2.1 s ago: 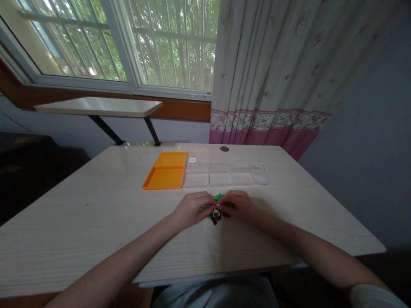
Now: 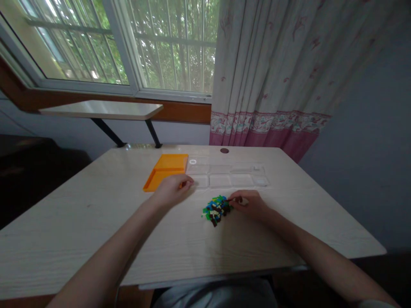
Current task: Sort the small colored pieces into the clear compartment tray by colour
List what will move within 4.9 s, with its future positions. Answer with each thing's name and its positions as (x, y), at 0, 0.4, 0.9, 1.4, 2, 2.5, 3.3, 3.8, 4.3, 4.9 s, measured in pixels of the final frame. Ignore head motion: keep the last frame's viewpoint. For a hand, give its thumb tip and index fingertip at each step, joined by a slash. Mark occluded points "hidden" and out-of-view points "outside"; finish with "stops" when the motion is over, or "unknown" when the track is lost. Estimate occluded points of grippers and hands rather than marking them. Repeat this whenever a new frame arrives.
long brown brick: (230, 200) (220, 203) (215, 203) (204, 182) (206, 184) (201, 179) (193, 179) stops
left hand: (189, 184)/(191, 184) (216, 206)/(218, 202) (217, 207)/(218, 204) (200, 187)/(201, 183) (201, 188)/(202, 183) (198, 183)/(197, 180) (202, 194)/(203, 195) (209, 199)/(212, 201) (211, 200)/(213, 202) (213, 201)/(216, 201)
right hand: (232, 203)/(229, 202) (227, 206)/(226, 204) (225, 206)/(224, 204) (230, 200)/(227, 199) (228, 203)/(221, 200) (228, 203)/(222, 200) (225, 198)/(223, 199) (223, 201)/(222, 200) stops

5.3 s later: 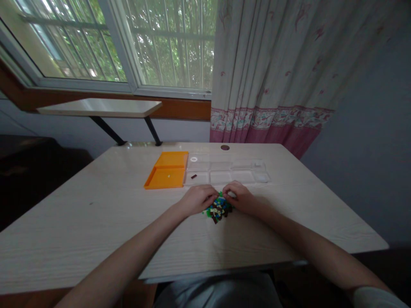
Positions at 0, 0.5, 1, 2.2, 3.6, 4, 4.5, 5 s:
green brick: hidden (219, 194) (221, 192) (227, 176) stops
blue brick: hidden hidden hidden hidden (236, 180) (236, 180) (243, 173) (245, 176)
left hand: (216, 198)/(217, 199) (218, 197)/(219, 196) (217, 195)/(219, 193) (218, 195)/(218, 196) (205, 198)/(211, 197) (205, 199)/(212, 198) (206, 197)/(206, 196) (211, 194)/(212, 195)
right hand: (225, 196)/(224, 196) (222, 198)/(222, 196) (224, 197)/(223, 193) (233, 175)/(231, 172) (237, 182)/(235, 180) (238, 182)/(236, 179) (245, 175)/(243, 171) (229, 193)/(228, 190)

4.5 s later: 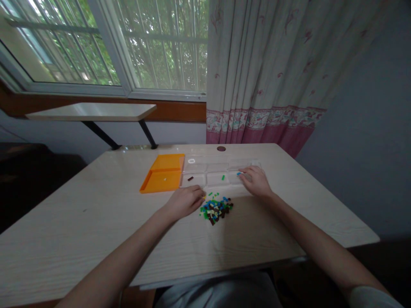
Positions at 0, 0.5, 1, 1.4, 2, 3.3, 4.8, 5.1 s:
yellow brick: hidden hidden (217, 199) (230, 181) (242, 172) (259, 175) stops
small green brick: hidden hidden hidden hidden hidden (218, 195) (228, 177) (224, 180)
left hand: (203, 199)/(203, 198) (207, 196)/(208, 197) (213, 197)/(215, 200) (206, 197)/(212, 193) (202, 197)/(207, 196) (214, 197)/(215, 200) (205, 200)/(207, 201) (204, 198)/(204, 200)
right hand: (241, 175)/(239, 172) (225, 194)/(224, 191) (220, 201)/(221, 201) (233, 183)/(232, 183) (246, 176)/(244, 175) (222, 200)/(220, 199) (231, 178)/(232, 178) (230, 182)/(229, 182)

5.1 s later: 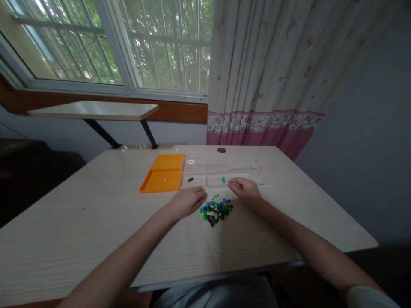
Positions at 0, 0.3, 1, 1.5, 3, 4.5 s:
small yellow brick: hidden hidden (218, 197) (232, 184) (248, 176) (257, 177)
left hand: (204, 199)/(204, 201) (208, 197)/(209, 199) (213, 196)/(215, 197) (204, 201)/(206, 203) (202, 202)/(202, 203) (216, 200)/(215, 202)
right hand: (230, 184)/(229, 184) (223, 195)/(223, 194) (221, 199)/(219, 200) (234, 186)/(231, 186) (250, 177)/(249, 177) (219, 203)/(219, 202)

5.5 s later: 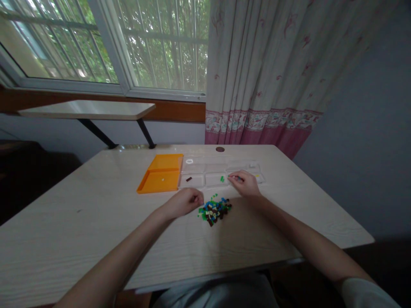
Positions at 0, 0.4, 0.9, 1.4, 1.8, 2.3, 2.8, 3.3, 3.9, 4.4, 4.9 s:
tiny blue brick: hidden hidden hidden (213, 198) (214, 200) (228, 183) (241, 173) (242, 172) hidden hidden hidden
left hand: (201, 203)/(200, 206) (199, 204)/(199, 207) (200, 203)/(201, 205) (213, 199)/(210, 204) (215, 201)/(210, 206) (199, 208)/(195, 211) (199, 211)/(192, 211) (194, 206)/(189, 209) (193, 203)/(193, 206) (213, 199)/(213, 203) (215, 200)/(214, 202)
right hand: (229, 179)/(229, 178) (232, 178)/(229, 177) (223, 194)/(221, 194) (217, 201)/(216, 198) (217, 204)/(217, 202) (230, 186)/(228, 186) (243, 175)/(241, 174) (245, 173)/(243, 172) (239, 180)/(236, 180) (220, 202)/(218, 199) (220, 201)/(220, 199)

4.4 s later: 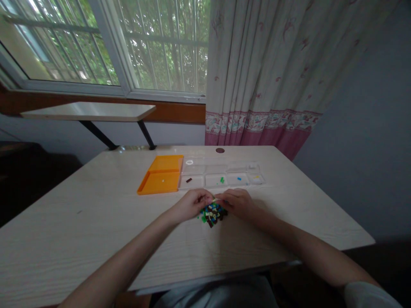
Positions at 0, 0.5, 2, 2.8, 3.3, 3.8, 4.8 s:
long cream brick: (215, 200) (215, 200) (175, 182) (164, 184) stops
small brown brick: hidden hidden (226, 202) (224, 196) (218, 197) (219, 197) (197, 182)
left hand: (213, 200)/(213, 204) (215, 201)/(214, 203) (182, 181)/(183, 181) (194, 189)/(197, 188) (217, 201)/(216, 199) (215, 200)/(218, 198) (194, 186)/(194, 183)
right hand: (220, 203)/(218, 200) (220, 202)/(220, 201) (231, 203)/(227, 203) (226, 197)/(226, 197) (220, 198)/(220, 201) (220, 198)/(220, 201) (237, 207)/(231, 205)

